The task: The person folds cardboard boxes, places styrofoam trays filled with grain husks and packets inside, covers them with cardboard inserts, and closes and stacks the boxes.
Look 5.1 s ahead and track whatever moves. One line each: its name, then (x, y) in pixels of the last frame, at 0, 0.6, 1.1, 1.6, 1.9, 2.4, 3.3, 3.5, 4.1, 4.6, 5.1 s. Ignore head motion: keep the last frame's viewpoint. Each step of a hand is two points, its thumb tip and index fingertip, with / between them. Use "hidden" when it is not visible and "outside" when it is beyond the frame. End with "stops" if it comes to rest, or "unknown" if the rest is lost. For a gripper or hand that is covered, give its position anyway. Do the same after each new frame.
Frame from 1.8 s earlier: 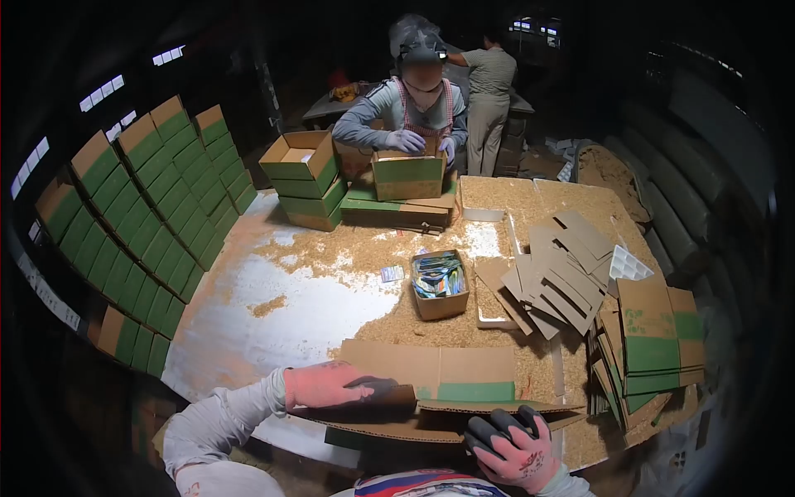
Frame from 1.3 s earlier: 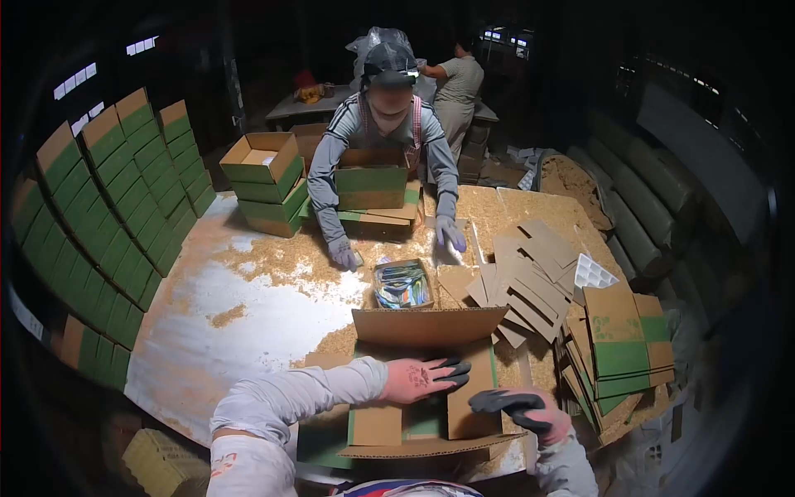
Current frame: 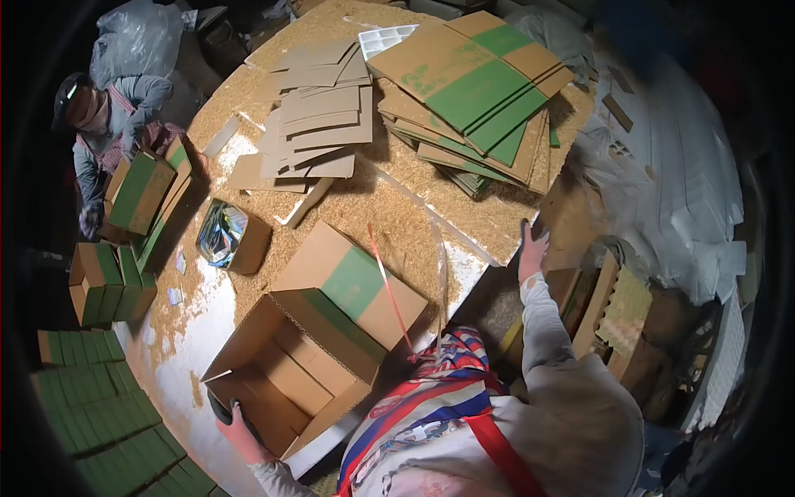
green and brown cardboard box: (293, 370) (298, 369) (347, 386) (324, 313) (328, 316) (324, 297) (324, 297) (324, 297) (316, 293) (198, 409) (224, 433)
styrofoam tray of grain husks: (478, 221) (472, 279) (281, 319) (320, 301) (325, 311) (329, 299) (329, 299) (329, 299) hidden hidden hidden
plain cardboard insert: hidden hidden hidden hidden (237, 198) (306, 139) (170, 166) (271, 331) (327, 301) (208, 420) (242, 436)
small colorful packet: hidden hidden hidden hidden hidden (216, 248) (234, 289) hidden hidden hidden hidden
left hand: (234, 400)/(222, 393) (238, 397)/(220, 385) (220, 363)/(211, 337) (237, 346)/(217, 325) (243, 355)/(221, 333) (232, 245)/(223, 253) (176, 289)/(172, 284) (179, 328)/(168, 317) (274, 340)/(255, 325) (278, 399)/(262, 399) (259, 417)/(248, 410)
right hand: (521, 224)/(538, 223) (541, 296)/(525, 283) (313, 319)/(304, 298) (321, 281)/(317, 247) (321, 268)/(291, 243) (334, 171)/(330, 165) (343, 228)/(329, 210) (366, 337)/(357, 333) (385, 255)/(374, 238) (218, 392)/(218, 380) (206, 431)/(176, 407)

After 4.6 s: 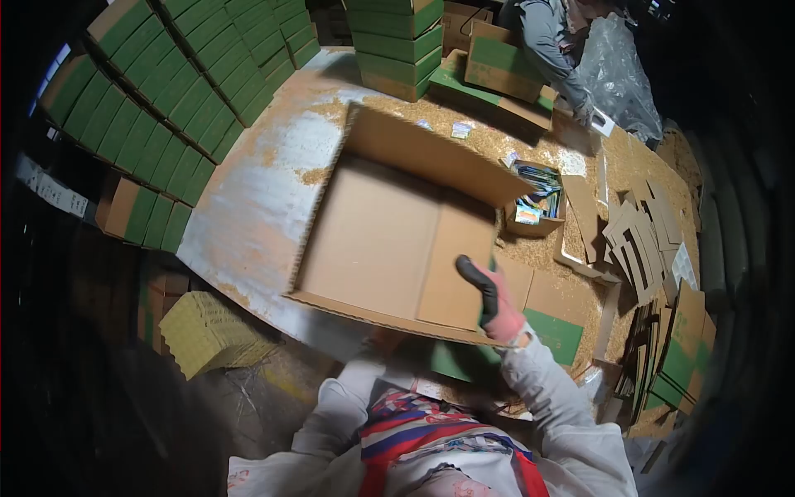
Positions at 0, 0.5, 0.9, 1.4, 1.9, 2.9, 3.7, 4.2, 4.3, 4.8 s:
green and brown cardboard box: (404, 230) (341, 257) stops
green and brown cardboard box: (528, 317) (528, 317) (521, 328) (551, 312) (559, 302) (488, 312) (481, 315) (477, 318) (488, 319) (521, 359)
styrofoam tray of grain husks: hidden hidden hidden hidden hidden (628, 415) (622, 408) (606, 436) (620, 422) (608, 314)
plain cardboard insert: (397, 248) (329, 262) stops
left hand: (415, 308)/(405, 288) (410, 307)/(407, 287) (452, 252)/(470, 234) (544, 241)/(581, 209) (596, 289)/(614, 272) (459, 270)/(458, 239) unknown
right hand: (464, 267)/(463, 257) (426, 273)/(448, 221) (586, 321)/(613, 295) (616, 391)/(611, 384) (600, 338)/(638, 304) (616, 404)/(609, 393) (630, 429)/(624, 438) (609, 468)/(607, 460) (627, 462)/(624, 452) (647, 341)/(635, 326)

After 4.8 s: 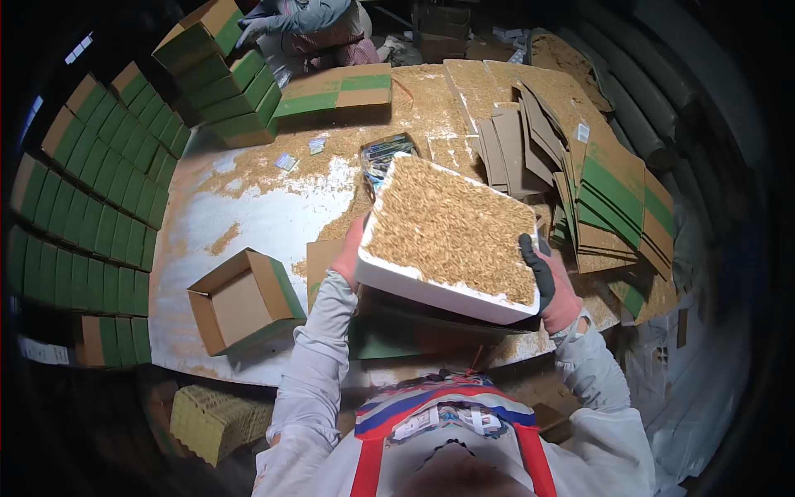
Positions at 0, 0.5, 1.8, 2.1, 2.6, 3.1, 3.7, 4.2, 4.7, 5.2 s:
green and brown cardboard box: (422, 317) (464, 261) (472, 258) (472, 258) (472, 258) (472, 258) (472, 258) (472, 258) (422, 261) (203, 303)
styrofoam tray of grain husks: (450, 239) (460, 263) (477, 272) (477, 272) (477, 272) (477, 272) (477, 272) hidden hidden hidden
plain cardboard insert: hidden (522, 128) (546, 118) (526, 165) (514, 111) (531, 99) (456, 270) (465, 268) (425, 268) (205, 285)
small colorful packet: hidden hidden (406, 193) (429, 207) (462, 227) (462, 236) hidden hidden hidden hidden
left hand: (380, 225)/(376, 214) (395, 238)/(386, 212) (460, 270)/(461, 247) (457, 266)/(452, 228) (451, 239)/(448, 216) (446, 232)/(447, 223) (347, 229)/(342, 215) (362, 243)/(372, 241) (369, 289)/(348, 264) (229, 359)/(226, 354)
right hand: (521, 241)/(507, 232) (502, 275)/(508, 252) (598, 161)/(601, 153) (612, 200)/(627, 185) (546, 172)/(547, 159) (594, 147)/(596, 139) (520, 306)/(514, 302) (539, 286)/(529, 275) (484, 258)/(475, 262) (240, 288)/(239, 283)

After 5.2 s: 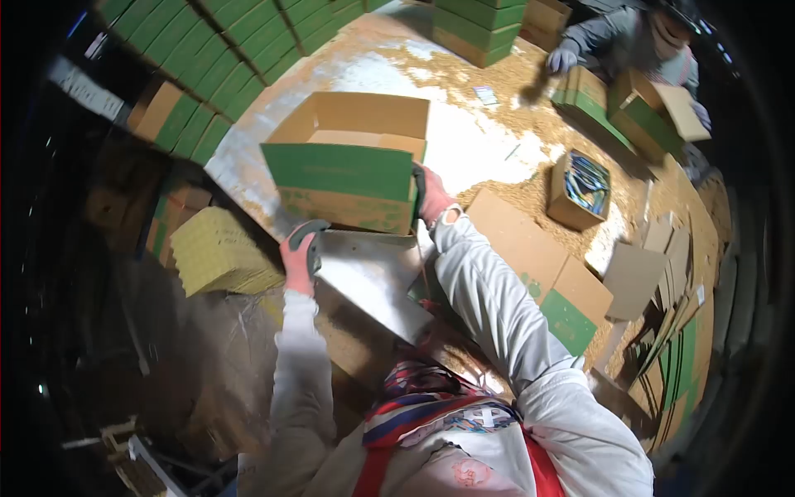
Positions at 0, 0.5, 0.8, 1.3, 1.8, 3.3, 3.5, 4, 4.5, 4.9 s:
green and brown cardboard box: (348, 159) (357, 169) (380, 166) stops
green and brown cardboard box: (528, 267) (528, 267) (528, 267) (571, 319) (708, 363) (670, 331) (664, 348) (632, 353) (553, 300) (549, 298)
plain cardboard insert: (360, 143) (346, 173) (353, 169) hidden hidden hidden hidden hidden hidden hidden
red plastic strap: (539, 394) (539, 394) (448, 286) (597, 467) hidden hidden hidden hidden hidden hidden
left hand: (317, 232)/(316, 224) (335, 241)/(339, 232) (424, 263)/(407, 249) (472, 227)/(456, 207) (486, 223)/(475, 224) (614, 247)/(617, 181) (569, 299)/(572, 220) (557, 237)/(549, 218) (532, 231)/(526, 205) (527, 235)/(522, 206)
right hand: (399, 177)/(397, 169) (413, 195)/(438, 178) (462, 297)/(469, 287) (626, 394)/(633, 392) (634, 305)/(662, 278) (632, 328)/(659, 314) (659, 344)/(665, 322) (628, 359)/(627, 355) (647, 414)/(651, 404) (619, 379)/(611, 393)

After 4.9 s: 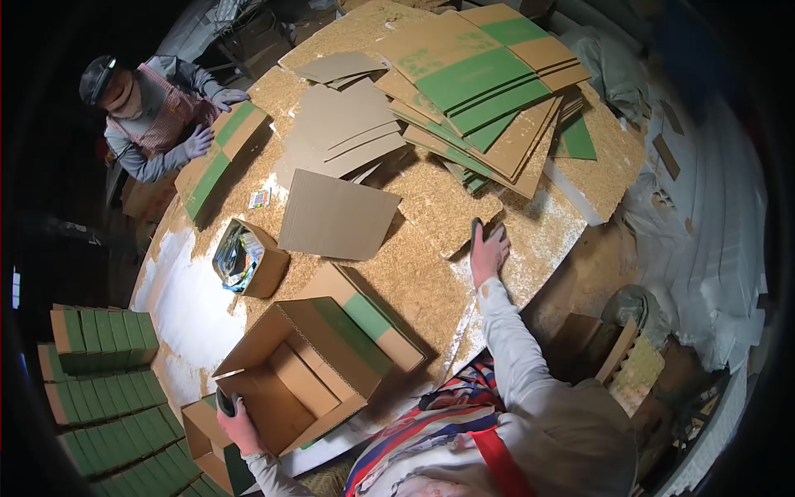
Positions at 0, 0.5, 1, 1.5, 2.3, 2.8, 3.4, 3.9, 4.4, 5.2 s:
green and brown cardboard box: (301, 373) (302, 370) (344, 376) (316, 338) (310, 343) (339, 317) (195, 439) (209, 453) stops
green and brown cardboard box: (366, 317) (366, 317) (366, 317) (366, 317) (366, 317) (366, 317) (366, 317) (322, 360) (277, 360) (314, 322)
styrofoam tray of grain husks: (447, 209) (444, 246) (226, 363) (299, 360) hidden hidden hidden hidden hidden hidden
plain cardboard insert: (338, 216) (338, 216) (338, 216) (338, 216) (302, 349) (341, 327) (174, 444) (198, 470) stops
left hand: (237, 398)/(221, 392) (241, 401)/(225, 390) (259, 347)/(242, 331) (243, 358)/(229, 339) (210, 358)/(196, 343) (283, 357)/(281, 339) (231, 470)/(222, 475) (272, 420)/(269, 418) (245, 438)/(237, 429) (227, 381)/(200, 344)
right hand: (480, 219)/(504, 222) (499, 260)/(503, 250) (333, 374)/(306, 332) (347, 329)/(343, 289) (363, 376)/(354, 376) (386, 294)/(383, 271) (194, 432)/(188, 424) (240, 379)/(223, 352) (247, 359)/(218, 311) (324, 375)/(318, 376)

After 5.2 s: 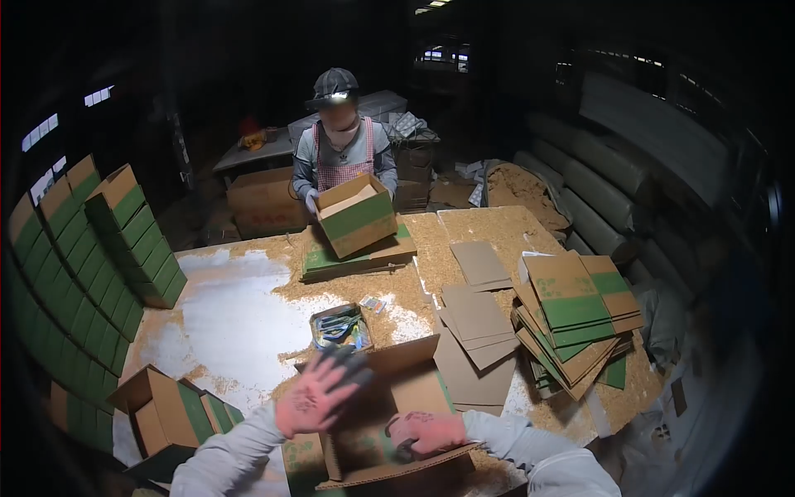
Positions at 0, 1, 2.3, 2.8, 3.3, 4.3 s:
green and brown cardboard box: (379, 416) (367, 435) (361, 444) (376, 434) (402, 456) (434, 430)
styrofoam tray of grain husks: hidden hidden (474, 314) (459, 283) (410, 398) (421, 431)
left hand: (346, 409)/(366, 371) (305, 495)/(311, 480) (302, 433)/(285, 414) (316, 418)/(301, 400) (327, 388)/(332, 377) (366, 337)/(352, 335)
right hand: (416, 448)/(410, 447) (431, 406)/(435, 408) (482, 327)/(500, 343) (502, 298)/(501, 290) (463, 384)/(452, 376) (446, 333)/(455, 324)

